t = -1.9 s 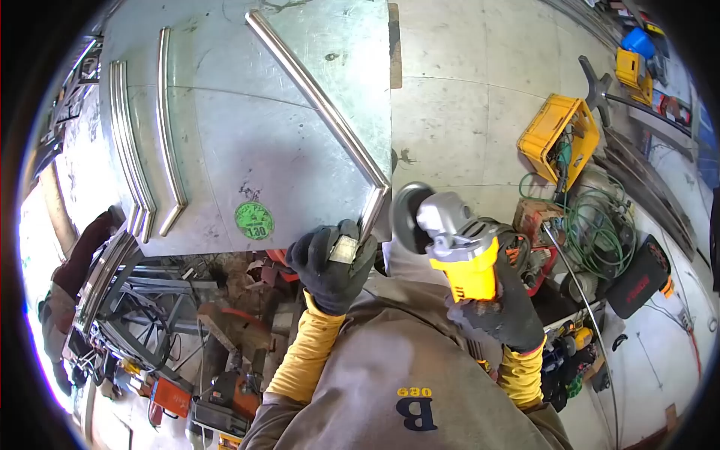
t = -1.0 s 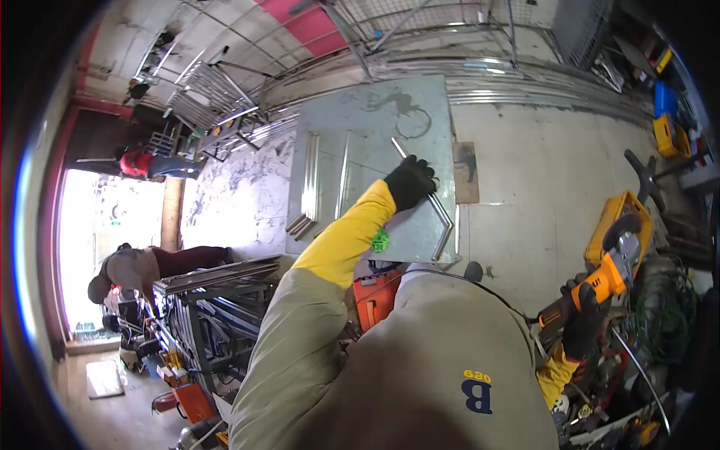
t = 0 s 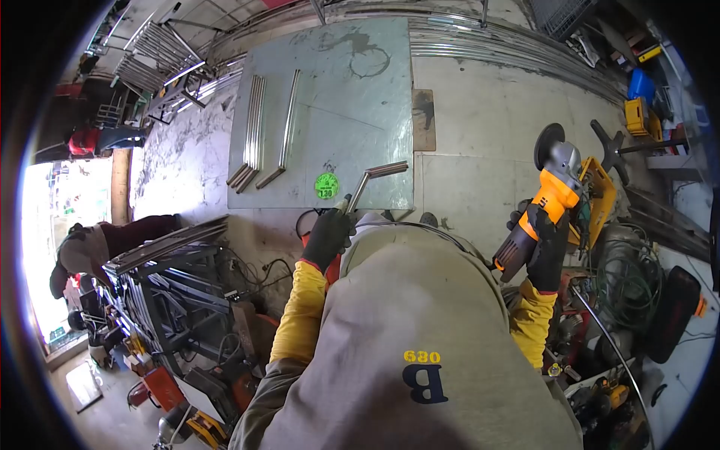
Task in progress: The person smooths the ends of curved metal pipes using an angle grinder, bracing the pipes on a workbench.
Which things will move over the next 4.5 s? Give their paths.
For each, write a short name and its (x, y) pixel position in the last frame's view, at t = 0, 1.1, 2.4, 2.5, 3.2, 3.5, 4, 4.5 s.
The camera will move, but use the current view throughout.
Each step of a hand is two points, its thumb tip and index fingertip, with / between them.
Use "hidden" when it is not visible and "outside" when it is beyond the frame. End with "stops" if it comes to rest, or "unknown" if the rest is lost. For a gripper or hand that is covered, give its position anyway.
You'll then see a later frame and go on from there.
bent steel pipe: (354, 199) (342, 203) (361, 211) stops
yellow angle grinder: (549, 197) (509, 223) (431, 221) (430, 222) (428, 214) (429, 215) stops
left hand: (350, 214)/(352, 211) (342, 201)/(349, 212) (353, 238)/(355, 234) (352, 240)/(355, 234) (352, 232)/(357, 225) (352, 242)/(355, 236) (351, 234)/(357, 229) (354, 239)/(356, 235)
right hand: (539, 210)/(535, 200) (490, 239)/(498, 220) (418, 249)/(439, 225) (418, 251)/(439, 225) (415, 239)/(436, 216) (417, 242)/(435, 216) (420, 239)/(434, 213) (420, 247)/(436, 215)

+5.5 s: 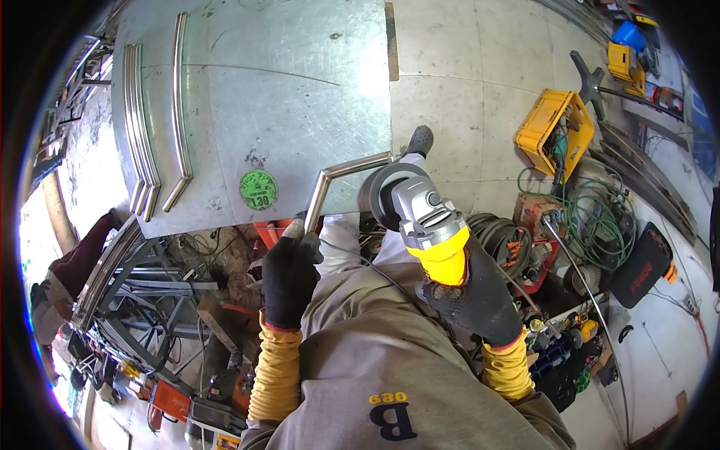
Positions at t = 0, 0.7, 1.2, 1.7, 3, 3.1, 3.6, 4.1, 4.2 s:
right hand: (423, 286)/(439, 241) (425, 292)/(442, 240) (431, 290)/(436, 239) stops

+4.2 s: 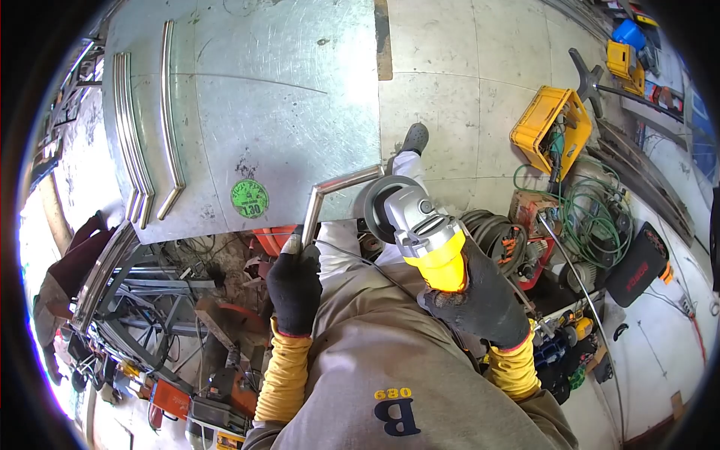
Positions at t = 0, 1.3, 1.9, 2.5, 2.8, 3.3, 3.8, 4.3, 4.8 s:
bent steel pipe: (309, 227) (307, 229) (255, 255) (287, 262) (295, 260) stops
yellow angle grinder: (431, 242) (428, 239) (487, 230) (443, 259) (427, 264) (431, 240) stops
left hand: (305, 251)/(310, 255) (302, 259)/(311, 250) (223, 278)/(239, 239) (279, 283)/(275, 260) (284, 289)/(278, 266) (296, 293)/(292, 275) (288, 292)/(282, 267) (285, 292)/(280, 265) (289, 290)/(286, 269)
right hand: (422, 296)/(438, 248) (425, 287)/(437, 238) (467, 283)/(487, 243) (432, 305)/(454, 260) (418, 309)/(437, 265) (423, 292)/(442, 246) stops

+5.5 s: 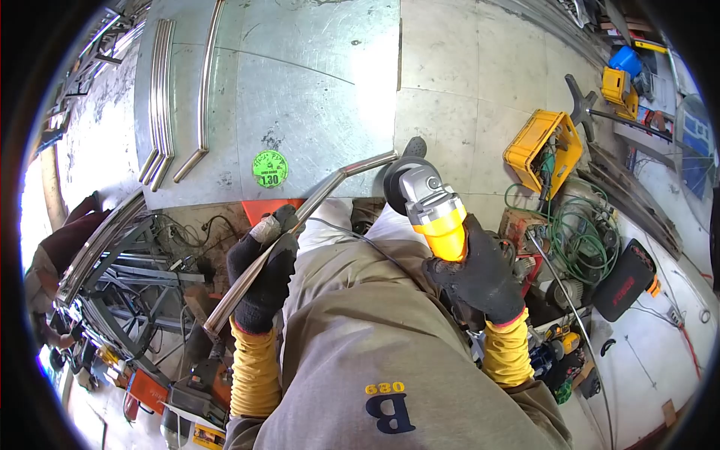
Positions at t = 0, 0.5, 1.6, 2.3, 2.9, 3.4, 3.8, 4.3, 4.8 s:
bent steel pipe: (295, 223) (295, 220) (285, 215) (275, 200) (272, 191) (271, 188) (271, 182) (273, 172) (277, 165)
yellow angle grinder: (438, 215) (440, 212) (434, 210) (435, 209) (435, 207) (434, 204) (430, 203) (431, 198) (428, 192)
left hand: (284, 238)/(285, 220) (282, 237)/(284, 218) (271, 226)/(280, 204) (257, 202)/(267, 187) (251, 186)/(265, 179) (248, 180)/(264, 177) (246, 173)/(264, 171) (257, 175)/(263, 161) (243, 147)/(264, 153)
right hand: (431, 261)/(447, 222) (434, 259)/(448, 220) (429, 259)/(444, 216) (431, 257)/(445, 213) (432, 252)/(446, 213) (430, 252)/(445, 209) (427, 250)/(443, 207) (428, 245)/(440, 202) (426, 243)/(438, 196)

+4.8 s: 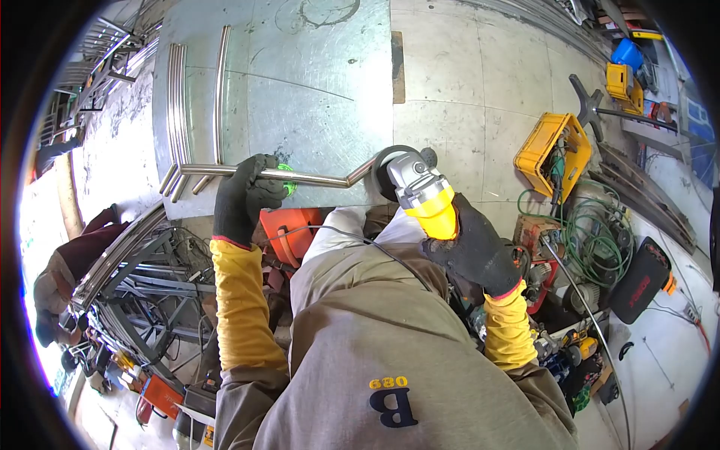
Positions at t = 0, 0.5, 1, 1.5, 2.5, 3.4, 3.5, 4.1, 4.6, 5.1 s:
bent steel pipe: (287, 177) (288, 174) (287, 176) (281, 190) (286, 172) (291, 166) (290, 167) (293, 165) (292, 166) (277, 168)
yellow angle grinder: (426, 197) (427, 196) (430, 199) (432, 204) (432, 201) (432, 198) (431, 198) (433, 202) (434, 203) (468, 201)
left hand: (255, 161)/(275, 166) (256, 154)/(274, 162) (255, 160)/(274, 165) (261, 179)/(274, 176) (257, 155)/(275, 161) (258, 143)/(276, 154) (257, 142)/(275, 153) (259, 141)/(275, 152) (258, 140)/(273, 153) (255, 155)/(271, 155)
right hand: (426, 245)/(437, 200) (426, 244)/(437, 202) (428, 247)/(441, 206) (429, 252)/(443, 210) (430, 247)/(445, 207) (430, 246)/(443, 204) (430, 245)/(443, 203) (431, 245)/(445, 208) (432, 246)/(444, 206) (456, 240)/(466, 210)

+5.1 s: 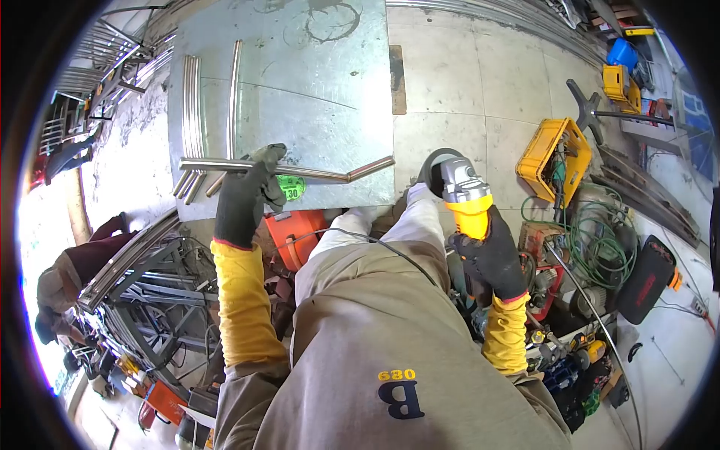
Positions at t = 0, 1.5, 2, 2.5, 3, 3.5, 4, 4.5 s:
bent steel pipe: (288, 170) (306, 225) (320, 228) (327, 226) (333, 224) (349, 220) (346, 225) (337, 227)
yellow angle grinder: (467, 199) (450, 200) (459, 200) (443, 206) (460, 197) (448, 208) (444, 208) (437, 215)
left hand: (268, 157)/(282, 159) (306, 240)/(308, 241) (310, 236)/(311, 219) (327, 232)/(326, 225) (339, 231)/(335, 218) (352, 221)/(346, 218) (346, 225)/(346, 214) (344, 222)/(342, 212)
right hand: (456, 236)/(466, 208) (444, 242)/(452, 214) (449, 240)/(460, 211) (438, 249)/(447, 212) (455, 242)/(462, 211) (449, 251)/(456, 216) (456, 248)/(453, 208) (453, 251)/(449, 212)

